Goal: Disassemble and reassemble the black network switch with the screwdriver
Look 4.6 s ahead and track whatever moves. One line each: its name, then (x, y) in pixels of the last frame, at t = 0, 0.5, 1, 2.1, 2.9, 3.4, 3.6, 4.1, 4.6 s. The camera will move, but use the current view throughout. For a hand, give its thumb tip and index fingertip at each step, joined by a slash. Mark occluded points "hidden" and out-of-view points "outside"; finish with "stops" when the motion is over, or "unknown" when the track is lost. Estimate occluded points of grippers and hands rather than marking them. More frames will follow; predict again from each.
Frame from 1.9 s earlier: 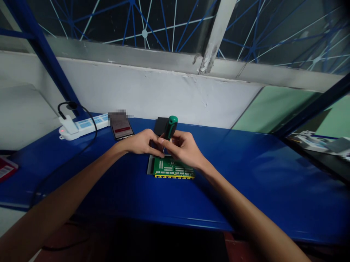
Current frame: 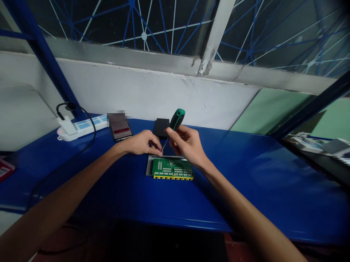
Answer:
green and black screwdriver: (174, 125) (180, 121) (182, 121) (172, 120) (196, 147) (196, 146) (196, 146) (200, 147) (200, 147)
green circuit board with yellow ports: (173, 169) (173, 169) (173, 169) (173, 169) (173, 169) (174, 169) (174, 170) (178, 165) (169, 142)
left hand: (163, 155)/(162, 155) (161, 146)/(164, 145) (159, 150)/(159, 149) (161, 145)/(161, 145) (171, 174)/(170, 159) (174, 183)/(170, 163) (175, 185)/(171, 162) (175, 176)/(173, 155) (166, 150)/(166, 134)
right hand: (167, 130)/(171, 139) (176, 122)/(177, 132) (175, 124)/(179, 136) (176, 122)/(180, 133) (192, 143)/(199, 151) (191, 140)/(199, 150) (191, 138)/(199, 149) (193, 133)/(199, 145) (178, 153)/(181, 134)

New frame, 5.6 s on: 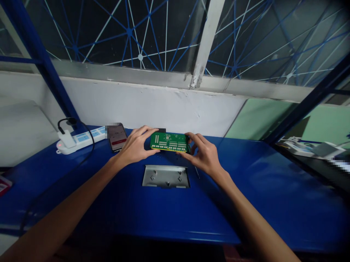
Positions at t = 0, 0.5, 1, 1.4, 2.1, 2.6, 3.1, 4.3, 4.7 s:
green circuit board with yellow ports: (170, 142) (171, 142) (169, 142) (169, 144) (168, 151) (168, 150) (167, 151) (167, 150) (168, 156)
left hand: (159, 148)/(161, 130) (162, 148)/(165, 128) (159, 148)/(160, 130) (159, 141)/(158, 142) (160, 137)/(152, 156) (159, 138)/(151, 154) (159, 138)/(155, 155) (157, 158)/(161, 131) (158, 168)/(162, 148)
right hand: (180, 151)/(184, 136) (181, 150)/(184, 137) (178, 152)/(183, 137) (179, 145)/(180, 142) (183, 139)/(191, 159) (183, 140)/(191, 159) (181, 139)/(192, 161) (179, 158)/(180, 143) (180, 167)/(181, 151)

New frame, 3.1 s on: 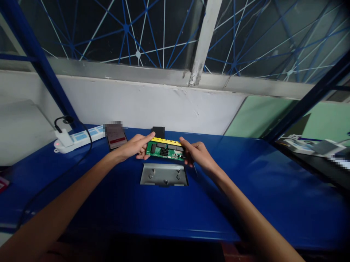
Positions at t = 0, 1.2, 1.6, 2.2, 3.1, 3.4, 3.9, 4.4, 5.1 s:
green and black screwdriver: (191, 158) (191, 158) (191, 158) (191, 158) (191, 158) (191, 158) (191, 158) (187, 154) (195, 147)
green circuit board with yellow ports: (166, 149) (166, 148) (166, 154) (167, 172) (168, 176) stops
left hand: (157, 136)/(153, 154) (156, 156)/(159, 129) (156, 166)/(160, 146) (157, 189)/(158, 166) (157, 193)/(160, 168) (157, 195)/(163, 167) (159, 193)/(162, 168) (159, 188)/(162, 166) (151, 151)/(155, 151)
right hand: (179, 137)/(190, 159) (177, 156)/(178, 141) (178, 165)/(179, 149) (182, 185)/(182, 163) (182, 192)/(181, 169) (182, 190)/(181, 169) (181, 189)/(177, 165) (184, 149)/(189, 148) (190, 142)/(198, 149)

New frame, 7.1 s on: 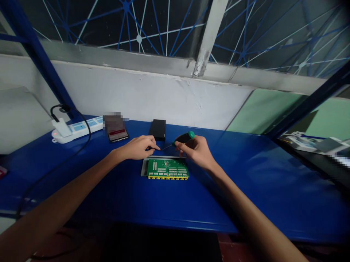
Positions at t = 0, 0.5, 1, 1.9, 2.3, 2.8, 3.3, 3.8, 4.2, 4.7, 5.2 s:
green and black screwdriver: (181, 140) (185, 136) (184, 137) (186, 136) (186, 136) (189, 133) (199, 129) (196, 131) stops
tiny screw: (161, 149) (159, 148) (160, 148) (160, 147) (160, 147) (163, 146) (186, 156) (183, 159) (183, 160) (182, 162) hidden
left hand: (154, 150)/(160, 151) (159, 152)/(161, 149) (160, 151)/(159, 151) (160, 149)/(160, 149) (159, 149)/(159, 148) (162, 150)/(163, 145) (170, 168)/(172, 155) (170, 184)/(175, 160) stops
right hand: (176, 142)/(176, 145) (179, 138)/(179, 141) (177, 140)/(178, 143) (179, 138)/(179, 141) (179, 138)/(179, 142) (182, 135)/(184, 142) (193, 129)/(197, 139) (189, 132)/(194, 141) (189, 133)/(194, 142) (187, 136)/(189, 139) (191, 134)/(194, 116)

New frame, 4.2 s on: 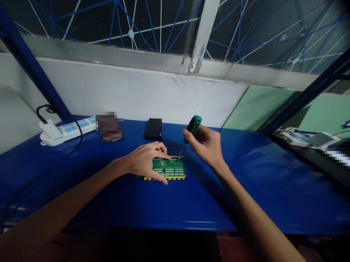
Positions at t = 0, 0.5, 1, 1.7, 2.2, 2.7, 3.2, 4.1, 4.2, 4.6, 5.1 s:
right hand: (184, 131)/(190, 141) (182, 135)/(184, 138) (186, 132)/(189, 114) (185, 134)/(188, 116) (185, 135)/(187, 116) (185, 135)/(189, 112) (184, 136)/(188, 111) (185, 134)/(186, 113) (182, 136)/(185, 115) stops

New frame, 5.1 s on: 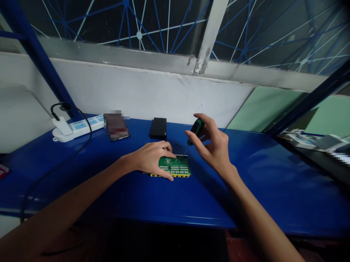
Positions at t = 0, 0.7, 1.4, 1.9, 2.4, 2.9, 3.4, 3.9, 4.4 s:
right hand: (189, 134)/(193, 116) (191, 133)/(195, 114) (190, 133)/(193, 115) (191, 133)/(193, 114) (192, 133)/(195, 112) (195, 131)/(197, 114) (198, 130)/(195, 114) (195, 130)/(196, 114) (189, 133)/(195, 116)

